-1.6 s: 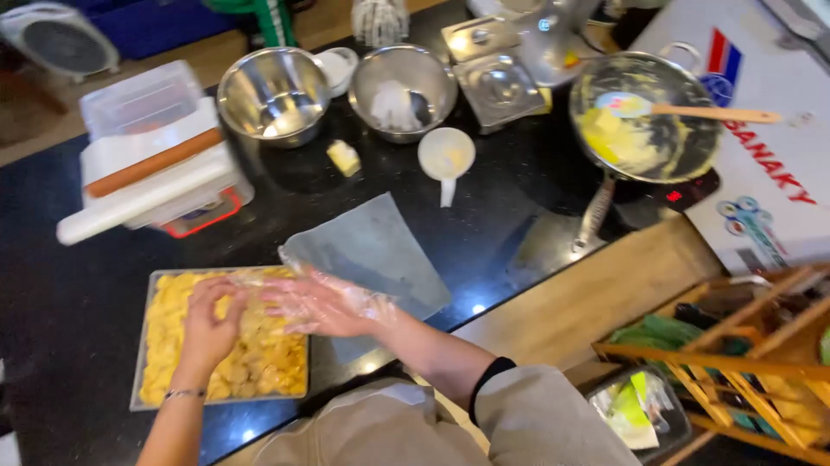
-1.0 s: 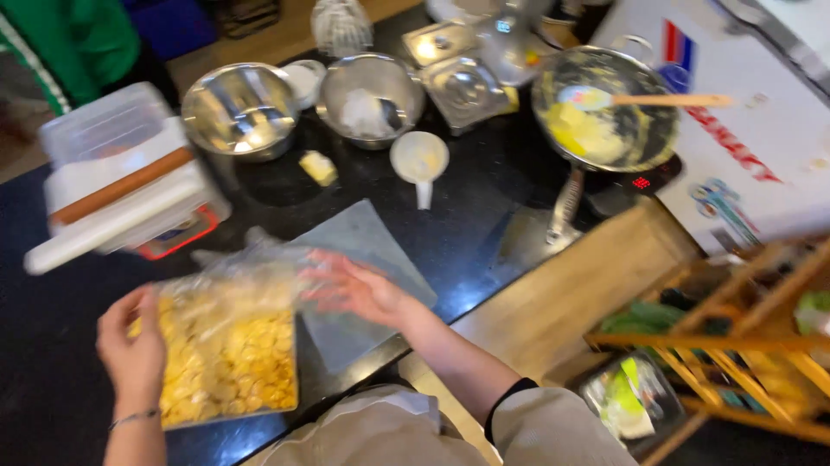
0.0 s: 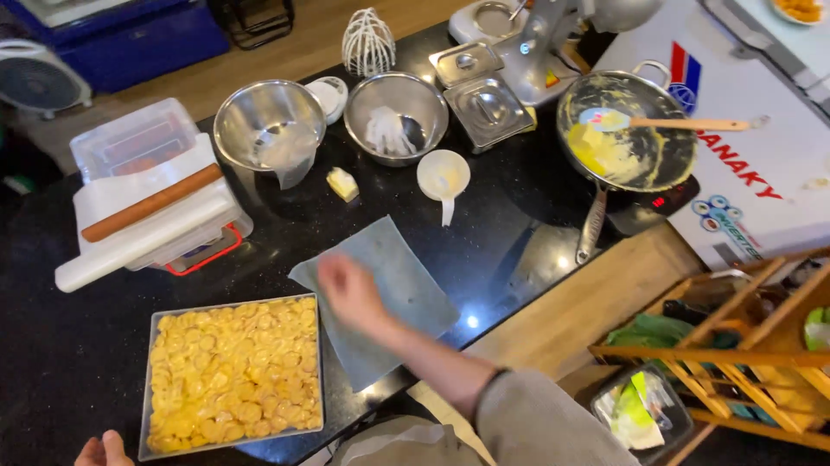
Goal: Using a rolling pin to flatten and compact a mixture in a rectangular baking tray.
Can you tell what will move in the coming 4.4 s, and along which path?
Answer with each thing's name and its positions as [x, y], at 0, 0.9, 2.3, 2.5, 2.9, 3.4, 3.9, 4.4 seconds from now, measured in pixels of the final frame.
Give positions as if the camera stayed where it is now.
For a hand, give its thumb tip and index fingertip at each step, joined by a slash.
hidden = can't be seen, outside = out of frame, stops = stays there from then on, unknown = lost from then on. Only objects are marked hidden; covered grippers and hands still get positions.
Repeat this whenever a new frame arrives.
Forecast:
rectangular baking tray of yellow mixture: [235, 375] [217, 376] [242, 349] stops
wooden rolling pin: [152, 202] [152, 202] [152, 202] [152, 202] [152, 202] [152, 202] [152, 202] [170, 196]
crumpled whitish plastic bag: [386, 131] [386, 131] [386, 131] [386, 131] [386, 131] [373, 124] [226, 125] [121, 343]
right hand: [321, 273]/[316, 264] [336, 315]/[337, 301] [646, 237]/[651, 223] [590, 284]/[587, 293] [401, 268]/[391, 260] [377, 132]/[389, 133] [276, 161]/[275, 168] [200, 198]/[187, 173]

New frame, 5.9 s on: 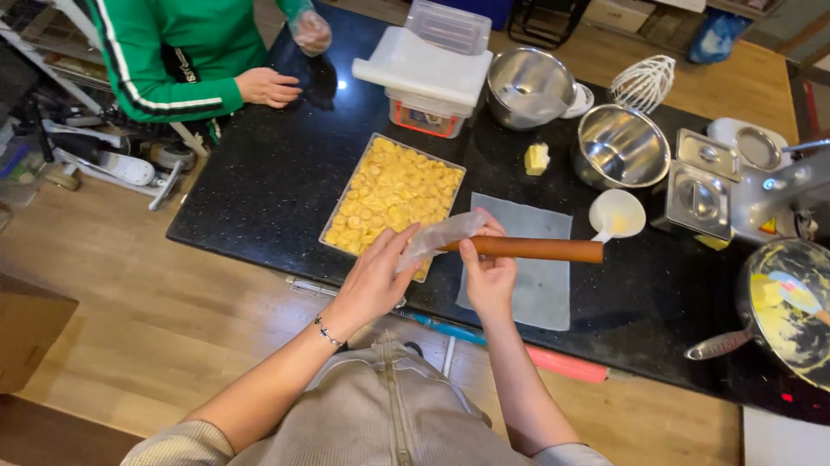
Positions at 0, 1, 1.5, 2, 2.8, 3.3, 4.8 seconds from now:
wooden rolling pin: [512, 247] [476, 277] [428, 177] [424, 213] [378, 210] [297, 257] [362, 254]
crumpled whitish plastic bag: [438, 237] [448, 308] [412, 218] hidden hidden [364, 266] [407, 275]
left hand: [417, 264]/[418, 225] [442, 303]/[439, 296] [440, 209]/[442, 198] [445, 231]/[438, 238] [409, 227]/[408, 218] [318, 237]/[344, 261] [405, 254]/[406, 262]
right hand: [466, 238]/[473, 233] [445, 282]/[463, 259] [447, 139]/[422, 183] [416, 172]/[425, 201] [463, 145]/[452, 142] [441, 172]/[459, 161] [361, 243]/[398, 265]

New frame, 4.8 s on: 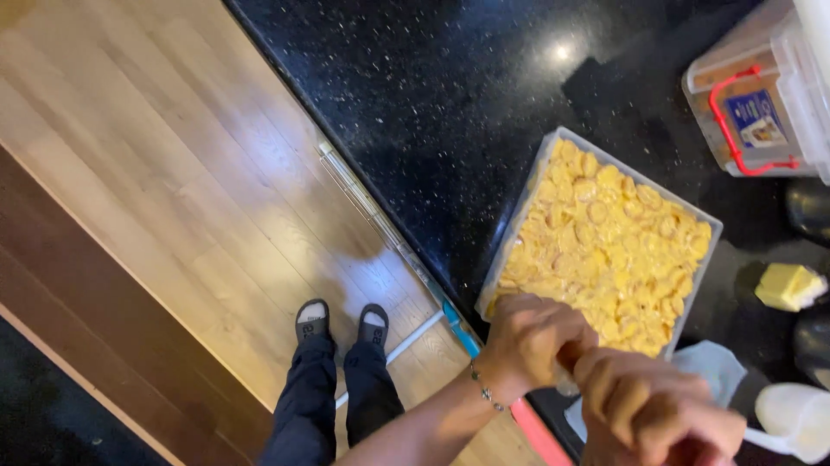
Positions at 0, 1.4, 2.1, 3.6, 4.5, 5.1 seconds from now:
wooden rolling pin: [584, 362] [652, 251] [630, 349] [610, 359] [579, 384] [576, 364]
crumpled whitish plastic bag: [565, 379] [522, 271] [514, 296] [507, 298] [539, 340] [564, 372]
left hand: [576, 337]/[572, 350] [631, 268]/[622, 256] [624, 316]/[605, 330] [601, 328]/[590, 336] [585, 357]/[575, 370] [580, 335]/[548, 351]
right hand: [712, 461]/[651, 454] [819, 191]/[766, 253] outside/[740, 440] [788, 461]/[708, 457] outside outside/[652, 456]

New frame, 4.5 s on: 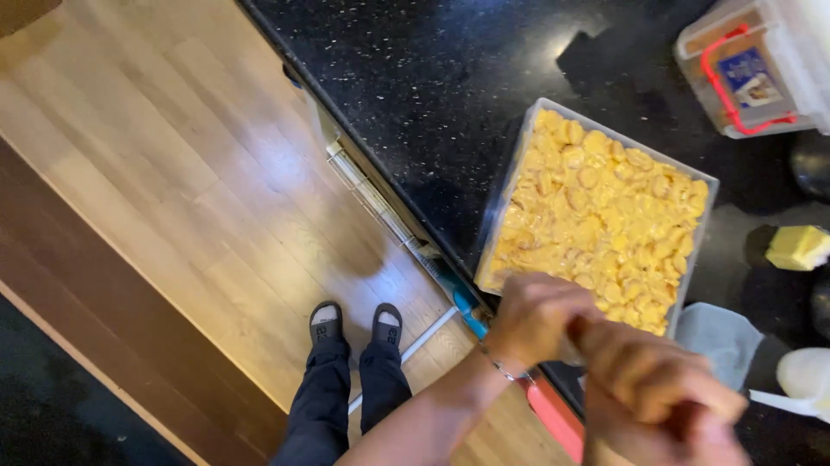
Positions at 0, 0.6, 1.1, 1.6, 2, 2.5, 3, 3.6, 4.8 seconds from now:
wooden rolling pin: [584, 334] [579, 315] [561, 297] [587, 277] [613, 276] [557, 252] [579, 232] [614, 220] [612, 208]
crumpled whitish plastic bag: [544, 303] [570, 332] [574, 317] [577, 303] [600, 307] hidden hidden hidden hidden
left hand: [590, 315]/[581, 330] [584, 295]/[554, 313] [575, 283]/[553, 298] [586, 271]/[561, 280] [616, 266]/[602, 272] [573, 256]/[566, 270] [577, 240]/[557, 251] [598, 234]/[586, 237] [603, 218]/[591, 222]
right hand: [706, 421]/[642, 416] [720, 384]/[656, 387] [674, 365]/[621, 373] [747, 316]/[673, 337] [810, 305]/[720, 342] [669, 274]/[618, 315] [731, 240]/[656, 273] [792, 196]/[721, 247] [795, 192]/[713, 238]

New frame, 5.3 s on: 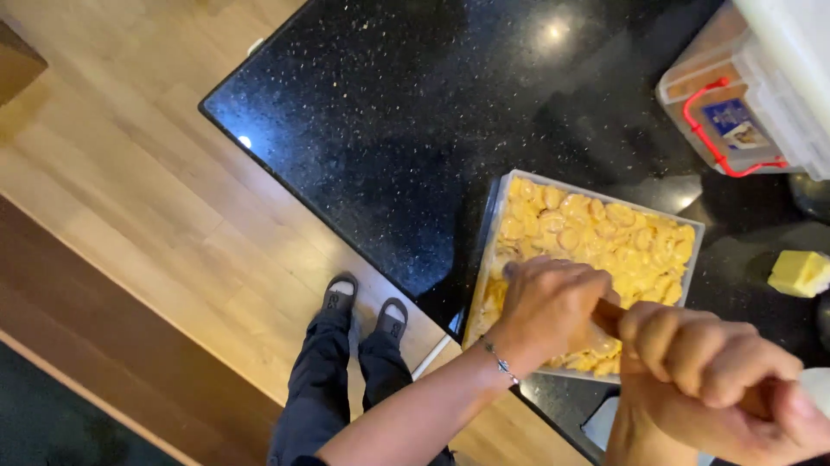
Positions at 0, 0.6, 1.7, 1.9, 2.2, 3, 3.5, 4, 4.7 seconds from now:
wooden rolling pin: [611, 318] [597, 312] [569, 260] [570, 253] [615, 279] [614, 241] [597, 248] [583, 228] [593, 205]
left hand: [617, 300]/[599, 305] [614, 301]/[597, 304] [585, 253]/[564, 268] [583, 253]/[562, 263] [622, 267]/[597, 279] [601, 253]/[592, 243] [600, 245]/[588, 252] [605, 237]/[581, 230] [596, 221]/[586, 212]
right hand: [791, 402]/[720, 402] [763, 383]/[692, 389] [681, 295]/[640, 316] [693, 285]/[645, 306] [791, 315]/[731, 335] [783, 259]/[720, 283] [743, 275]/[686, 301] [714, 240]/[666, 267] [731, 194]/[676, 229]

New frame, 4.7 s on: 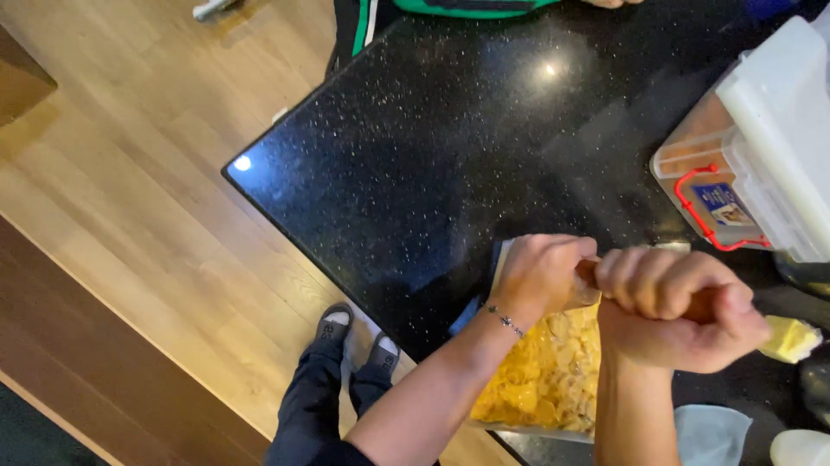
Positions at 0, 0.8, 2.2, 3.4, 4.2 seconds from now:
rectangular baking tray of yellow mixture: [568, 339] [549, 330] [582, 324] stops
wooden rolling pin: [591, 273] [575, 218] [621, 434] [583, 399] [570, 427]
left hand: [592, 280]/[583, 270] [556, 239]/[539, 235] [622, 387]/[584, 417] [576, 354]/[562, 383] [588, 382]/[555, 416]
right hand: [724, 299]/[671, 317] [628, 440]/[628, 452] outside [718, 437]/[669, 460] outside

